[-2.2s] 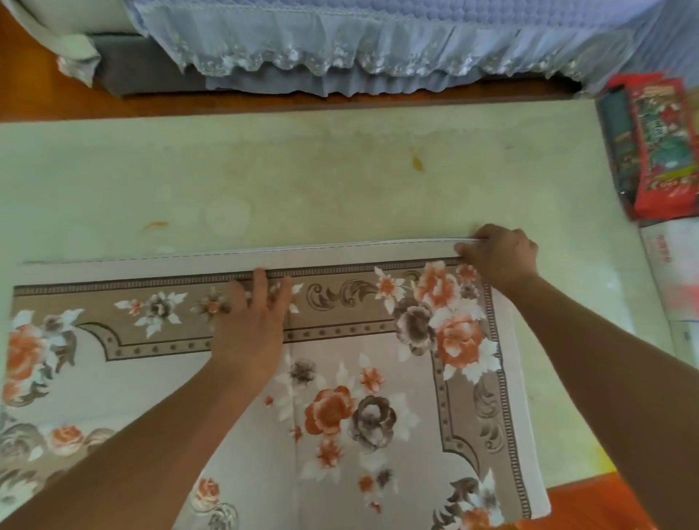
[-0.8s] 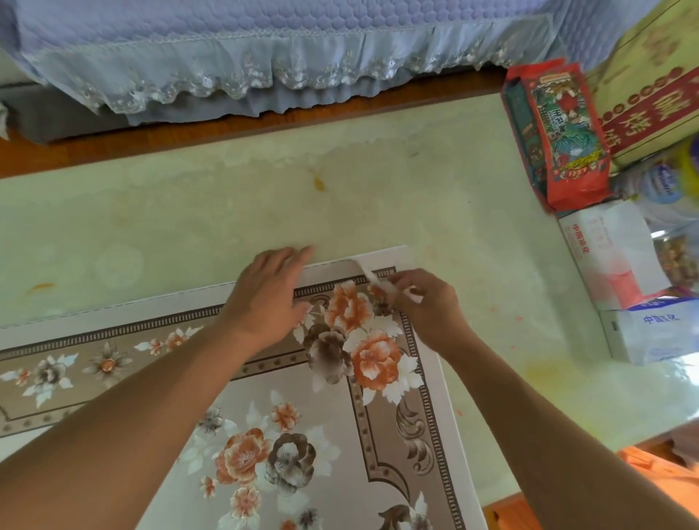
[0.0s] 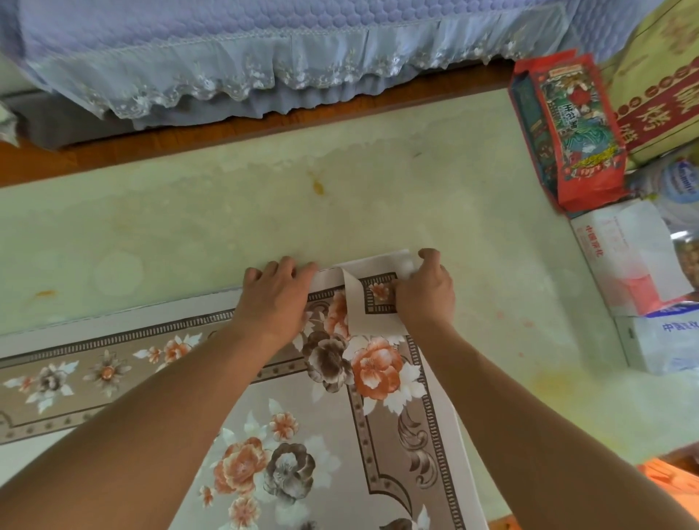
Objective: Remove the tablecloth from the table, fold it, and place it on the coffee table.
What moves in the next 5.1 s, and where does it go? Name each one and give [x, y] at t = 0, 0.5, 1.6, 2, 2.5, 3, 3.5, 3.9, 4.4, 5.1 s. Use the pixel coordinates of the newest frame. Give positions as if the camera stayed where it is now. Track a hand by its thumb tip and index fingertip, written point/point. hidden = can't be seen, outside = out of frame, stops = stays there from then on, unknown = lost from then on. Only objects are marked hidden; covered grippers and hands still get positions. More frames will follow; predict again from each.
left hand: [310, 307]/[312, 261] [295, 320]/[290, 299] [263, 327]/[288, 302] [286, 309]/[288, 301] [298, 273]/[293, 279] [300, 273]/[292, 281] [297, 287]/[289, 295] [292, 277]/[285, 291] [281, 277]/[284, 276] [268, 284]/[280, 269]
right hand: [404, 280]/[420, 252] [412, 273]/[406, 285] [416, 276]/[419, 268] [415, 273]/[421, 264] [395, 328]/[404, 278] [416, 286]/[420, 272] [413, 302]/[418, 307] [420, 280]/[417, 301] [420, 275]/[420, 284] [421, 272]/[417, 266]

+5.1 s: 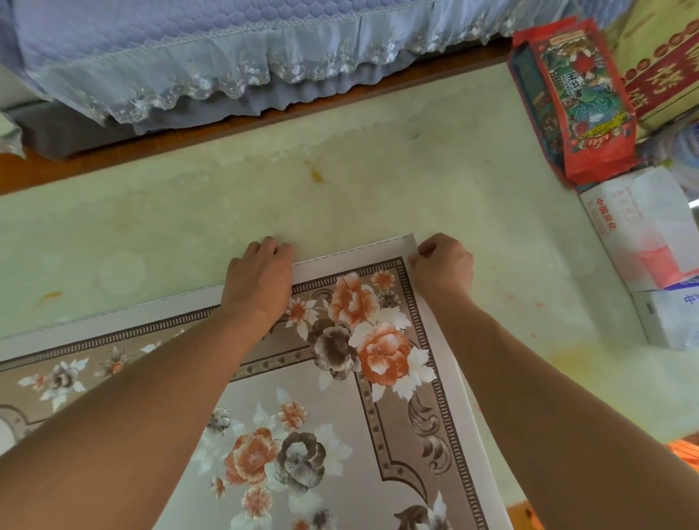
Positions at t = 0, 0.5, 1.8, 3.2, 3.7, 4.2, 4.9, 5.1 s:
floral tablecloth: [229, 421] [191, 456] [191, 456] [177, 375] [173, 372] [178, 372] [179, 378] [178, 372]
left hand: [270, 275]/[281, 259] [298, 509]/[284, 451] outside [220, 499]/[205, 459] [234, 495]/[215, 437] [246, 495]/[219, 431] [245, 495]/[219, 432] [218, 494]/[208, 441]
right hand: [425, 255]/[420, 250] [422, 262]/[427, 252] outside [380, 425]/[386, 416] outside/[280, 501] [343, 513]/[346, 452] [323, 493]/[321, 435] outside/[234, 494]

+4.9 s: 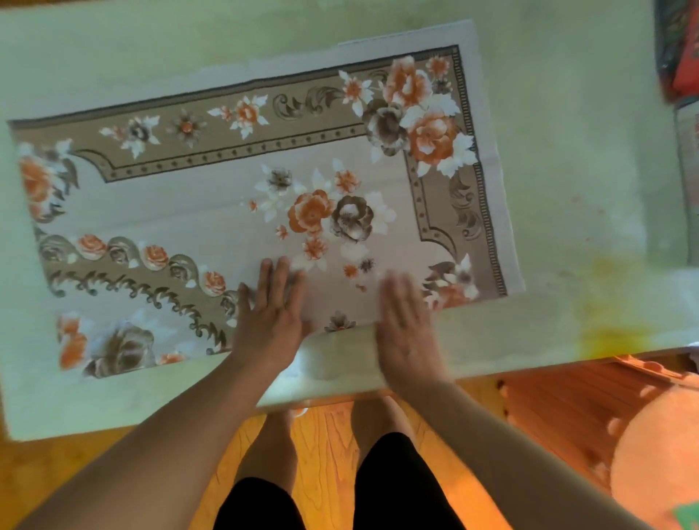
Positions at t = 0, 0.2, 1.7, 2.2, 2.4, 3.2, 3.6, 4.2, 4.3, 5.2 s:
floral tablecloth: [273, 208] [268, 205] [151, 254] [125, 250] [131, 251] [220, 228] [243, 215] [274, 208] stops
left hand: [313, 317]/[296, 266] [292, 312]/[288, 269] [115, 404]/[76, 371] [118, 404]/[78, 372] [115, 405]/[76, 372] [121, 330]/[88, 299] [189, 302]/[173, 267] [241, 289]/[225, 257] [240, 289]/[224, 256] [315, 369]/[302, 318]
right hand: [386, 319]/[390, 277] [306, 355]/[304, 314] [49, 275]/[39, 235] outside outside [181, 314]/[189, 280] [249, 299]/[261, 265] [475, 247]/[496, 229] [481, 246]/[503, 228] [503, 260]/[533, 267]

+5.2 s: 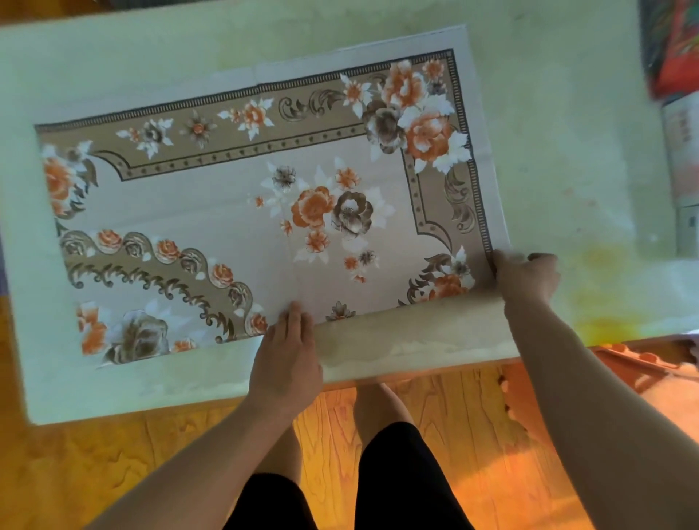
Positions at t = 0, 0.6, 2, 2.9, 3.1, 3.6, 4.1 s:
floral tablecloth: [278, 208] [227, 218] [147, 237] [160, 229] [161, 229] [148, 238] [125, 238]
left hand: [316, 355]/[305, 308] [297, 330]/[295, 297] [79, 334]/[88, 309] [75, 321]/[96, 321] [74, 320]/[96, 317] [72, 306]/[91, 306] [100, 324]/[86, 313]
right hand: [495, 251]/[525, 259] [398, 231]/[390, 223] [267, 348]/[261, 301] [280, 344]/[266, 304] [268, 331]/[267, 300] [93, 208]/[78, 185] [32, 150]/[54, 135]

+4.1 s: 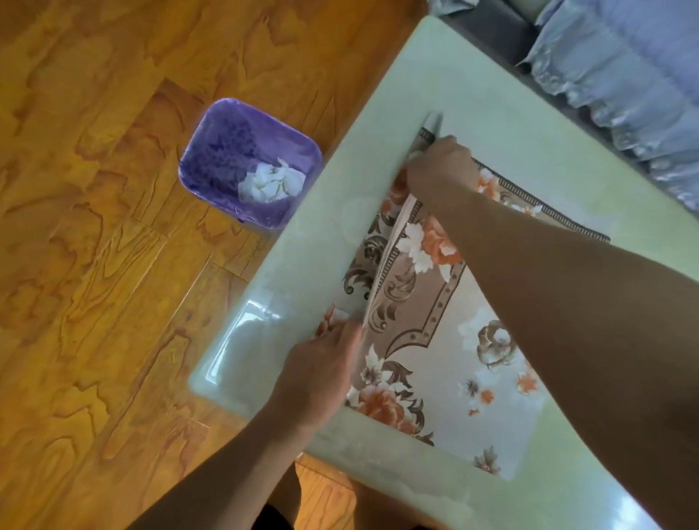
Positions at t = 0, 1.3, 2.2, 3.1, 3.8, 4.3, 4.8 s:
floral tablecloth: [464, 306] [454, 301] [467, 301] [479, 317] [470, 302] [457, 300] [462, 295]
left hand: [358, 351]/[360, 334] [334, 311]/[335, 325] [314, 356]/[313, 362] [313, 368]/[309, 345] [411, 382]/[425, 342] [405, 383]/[415, 343] [477, 429]/[500, 387]
right hand: [424, 155]/[439, 152] [424, 180]/[423, 142] [515, 455]/[543, 432] [510, 456]/[530, 446] [420, 387]/[441, 355] [514, 437]/[552, 413] [544, 359]/[563, 330]

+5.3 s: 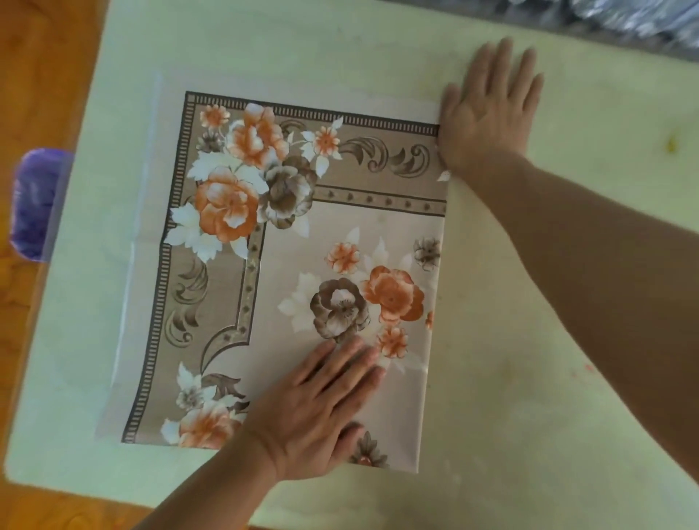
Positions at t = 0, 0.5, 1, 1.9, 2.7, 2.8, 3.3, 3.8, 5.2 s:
floral tablecloth: [284, 273] [286, 271] [279, 270] [295, 325] [296, 321] [294, 324] [286, 258] [298, 233] [303, 223]
left hand: [357, 419]/[372, 358] [357, 417]/[372, 356] [358, 424]/[376, 362] [130, 445]/[149, 426] [145, 368]/[171, 311] [139, 369]/[194, 331] [143, 310]/[183, 294] [145, 238]/[153, 254] [155, 215]/[160, 247]
right hand: [455, 87]/[491, 49] [352, 221]/[366, 166] [445, 253]/[475, 217] [408, 492]/[398, 479] [424, 416]/[418, 349] [435, 418]/[421, 352] [418, 349]/[416, 362] [452, 275]/[458, 294] [235, 130]/[246, 125]

